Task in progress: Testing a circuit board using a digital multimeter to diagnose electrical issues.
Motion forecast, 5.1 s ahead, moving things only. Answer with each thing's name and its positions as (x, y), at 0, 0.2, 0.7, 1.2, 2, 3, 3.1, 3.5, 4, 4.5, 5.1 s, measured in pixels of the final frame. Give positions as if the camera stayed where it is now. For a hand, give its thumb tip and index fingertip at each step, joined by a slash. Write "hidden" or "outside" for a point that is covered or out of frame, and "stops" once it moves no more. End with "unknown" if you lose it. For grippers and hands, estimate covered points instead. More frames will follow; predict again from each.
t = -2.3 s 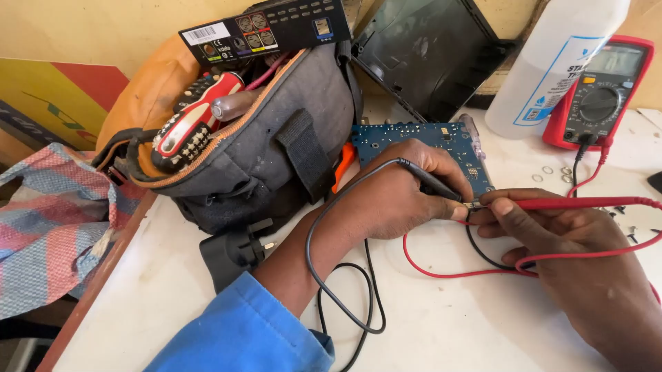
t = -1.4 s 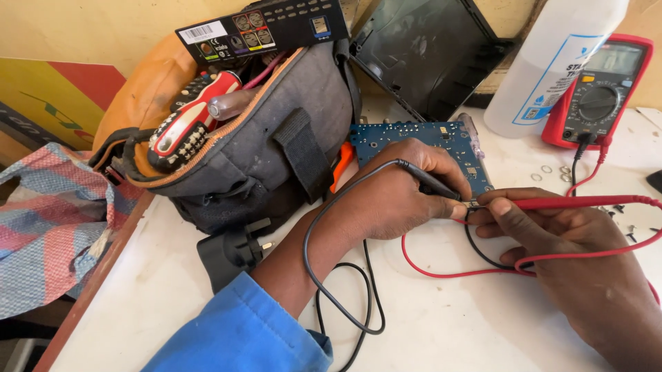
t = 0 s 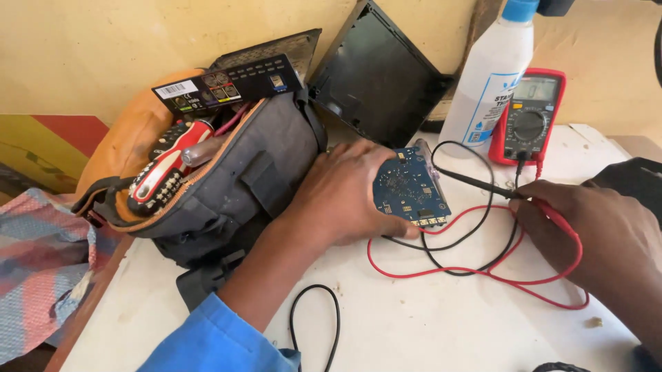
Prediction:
blue circuit board: (403, 188) (398, 187) (394, 191) (394, 191) (388, 189) (408, 165) (413, 163) (416, 152) (423, 169) (421, 177) (416, 220)
black multimeter probe: (481, 185) (478, 192) (453, 188) (453, 188) (453, 188) (453, 188) (453, 188) hidden hidden hidden hidden
red multimeter probe: (550, 214) (537, 213) (569, 260) (569, 260) (569, 260) (569, 260) (569, 260) (569, 260) hidden hidden hidden
left hand: (416, 236)/(397, 161) (399, 201)/(381, 152) (409, 231)/(385, 162) (412, 241)/(380, 152) (415, 207)/(391, 178) (426, 226)/(391, 110) (432, 222)/(394, 106) (437, 219)/(392, 89) (457, 231)/(390, 104) (471, 211)/(364, 102) (430, 197)/(375, 149)
right hand: (521, 206)/(521, 200) (513, 222)/(511, 184) (472, 159)/(467, 165) (453, 197)/(445, 190) (460, 206)/(445, 213) (491, 163)/(486, 160) (500, 148)/(478, 157) (489, 207)/(475, 144) (495, 192)/(489, 139) (504, 166)/(487, 156) (498, 171)/(474, 163)

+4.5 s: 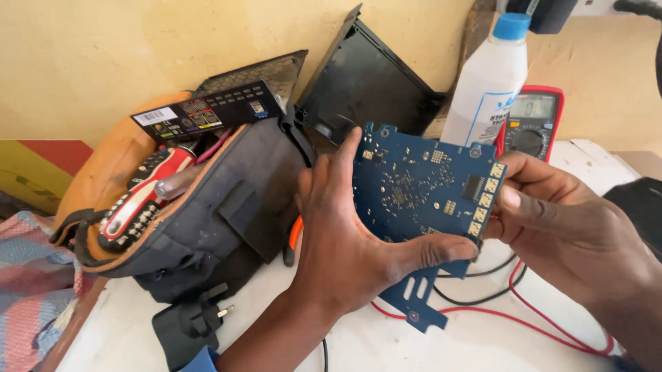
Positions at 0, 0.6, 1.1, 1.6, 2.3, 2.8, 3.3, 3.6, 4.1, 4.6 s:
blue circuit board: (414, 207) (410, 252) (411, 259) (412, 263) (418, 265) (414, 267) stops
left hand: (465, 249)/(353, 128) (421, 230)/(366, 176) (414, 233)/(376, 184) (418, 238)/(375, 184) (425, 244)/(379, 187) (417, 239)/(384, 189) (413, 242)/(396, 196) (415, 243)/(395, 196) (419, 242)/(392, 201) (416, 242)/(390, 202)
right hand: (503, 193)/(485, 181) (497, 196)/(472, 187) (492, 215)/(466, 203) (492, 215)/(465, 208) (509, 217)/(474, 212) (496, 220)/(475, 207) (498, 232)/(479, 215) (500, 230)/(483, 214) (500, 224)/(481, 216) (497, 225)/(481, 210)

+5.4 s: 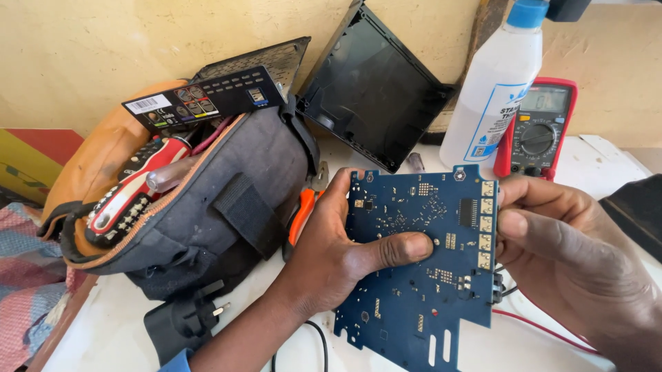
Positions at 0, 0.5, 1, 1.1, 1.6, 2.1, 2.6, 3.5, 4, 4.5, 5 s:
blue circuit board: (416, 269) (412, 265) (414, 267) (415, 267) (412, 268) (413, 268) (386, 239) (380, 238) (398, 242) (402, 243) (396, 244)
left hand: (422, 240)/(389, 200) (422, 238)/(388, 194) (423, 241)/(391, 196) (424, 241)/(391, 194) (422, 241)/(391, 194) (424, 237)/(390, 191) (390, 202)/(369, 170) (386, 201)/(367, 171) (409, 203)/(342, 154) (416, 199)/(386, 171) (415, 193)/(393, 182)
right hand: (506, 219)/(489, 207) (497, 216)/(476, 209) (513, 222)/(480, 206) (504, 227)/(482, 206) (494, 224)/(478, 216) (491, 223)/(480, 220) (491, 187)/(481, 189) (551, 220)/(564, 227) (551, 227)/(548, 217) (510, 190)/(506, 182) (486, 206)/(495, 206)

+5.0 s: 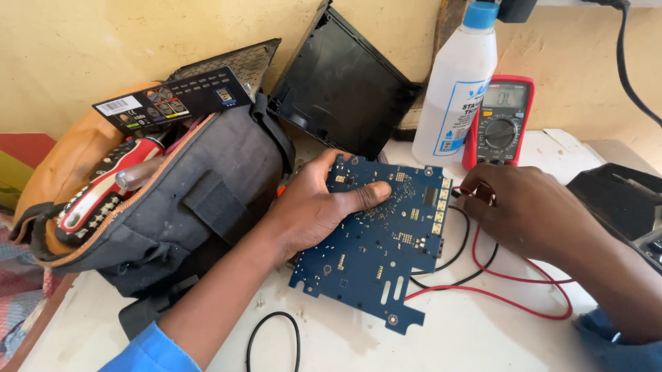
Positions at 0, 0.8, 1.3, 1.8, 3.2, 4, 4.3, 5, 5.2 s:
blue circuit board: (372, 236) (345, 263) (352, 262) (380, 250) (326, 222) stops
black multimeter probe: (465, 193) (563, 64) (440, 135) (400, 200) (426, 196) (335, 239) (336, 250) stops
red multimeter probe: hidden (586, 183) hidden hidden (467, 220) (453, 233) (488, 243) (450, 222) (450, 223)
left hand: (387, 185)/(368, 177) (383, 182)/(378, 195) (399, 214)/(382, 162) (406, 298)/(389, 203) (416, 253)/(416, 231) (387, 268)/(377, 262) (375, 277)/(377, 272) (376, 286)/(373, 280) (377, 285)/(372, 282)
right hand: (460, 198)/(469, 198) (618, 87)/(606, 107) (482, 161)/(475, 148) (422, 226)/(426, 219) (409, 215)/(418, 252) (430, 238)/(426, 225) (451, 202)/(439, 203) (415, 266)/(406, 272) (414, 262)/(411, 279)

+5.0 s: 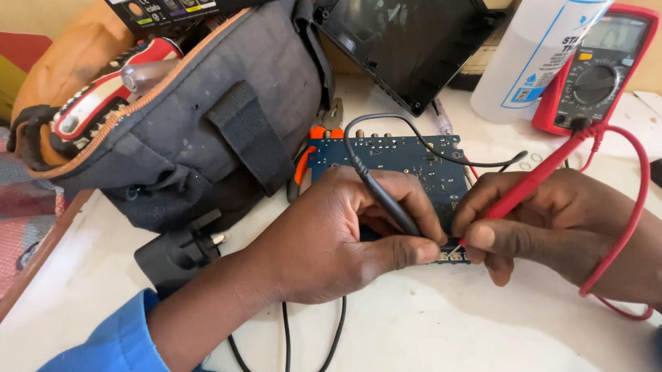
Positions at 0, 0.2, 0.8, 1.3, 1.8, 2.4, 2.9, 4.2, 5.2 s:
blue circuit board: (393, 165) (393, 165) (393, 165) (393, 165) (393, 165) (393, 165) (393, 165) (393, 165) (445, 199)
black multimeter probe: (391, 207) (391, 206) (395, 211) (396, 207) (391, 202) (403, 211) (409, 210) (485, 219) (552, 160)
red multimeter probe: (522, 188) (521, 189) (517, 188) (509, 186) (509, 184) (507, 185) (508, 185) (588, 250) (611, 149)
left hand: (439, 253)/(434, 246) (440, 252)/(432, 247) (442, 253)/(437, 255) (440, 249)/(438, 251) (438, 244)/(434, 243) (442, 251)/(439, 254) (449, 250)/(440, 254) (502, 287)/(462, 249) (421, 283)/(463, 99)
right hand: (472, 235)/(456, 241) (471, 231)/(460, 249) (463, 236)/(453, 247) (459, 225)/(461, 253) (464, 223)/(457, 240) (458, 225)/(459, 249) (459, 227)/(459, 245) (480, 225)/(472, 208) (522, 145)/(516, 131)

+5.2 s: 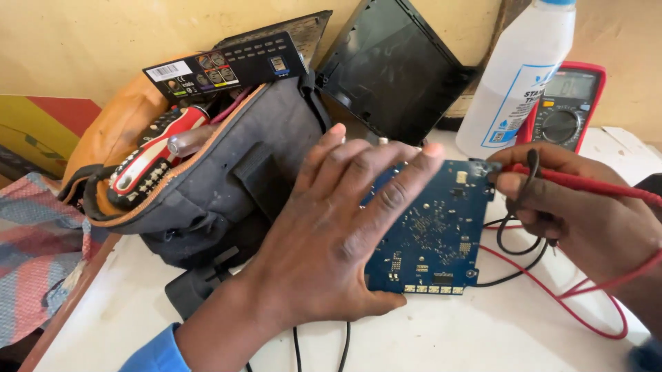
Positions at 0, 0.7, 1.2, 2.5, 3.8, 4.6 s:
blue circuit board: (429, 229) (441, 203) (454, 195) (475, 222) (491, 234) (485, 247)
black multimeter probe: (525, 191) (576, 182) (577, 175) hidden hidden hidden
red multimeter probe: (574, 182) (592, 184) (601, 188) (591, 162) (590, 161) (576, 178)
left hand: (414, 306)/(431, 152) (401, 218)/(364, 121) (402, 216)/(395, 183) (422, 240)/(388, 138) (439, 268)/(418, 151) (423, 314)/(399, 156)
right hand: (498, 179)/(494, 166) (518, 190)/(537, 172) (537, 201)/(545, 189) (561, 173)/(569, 162) (561, 172)/(549, 155) (535, 180)/(529, 185)

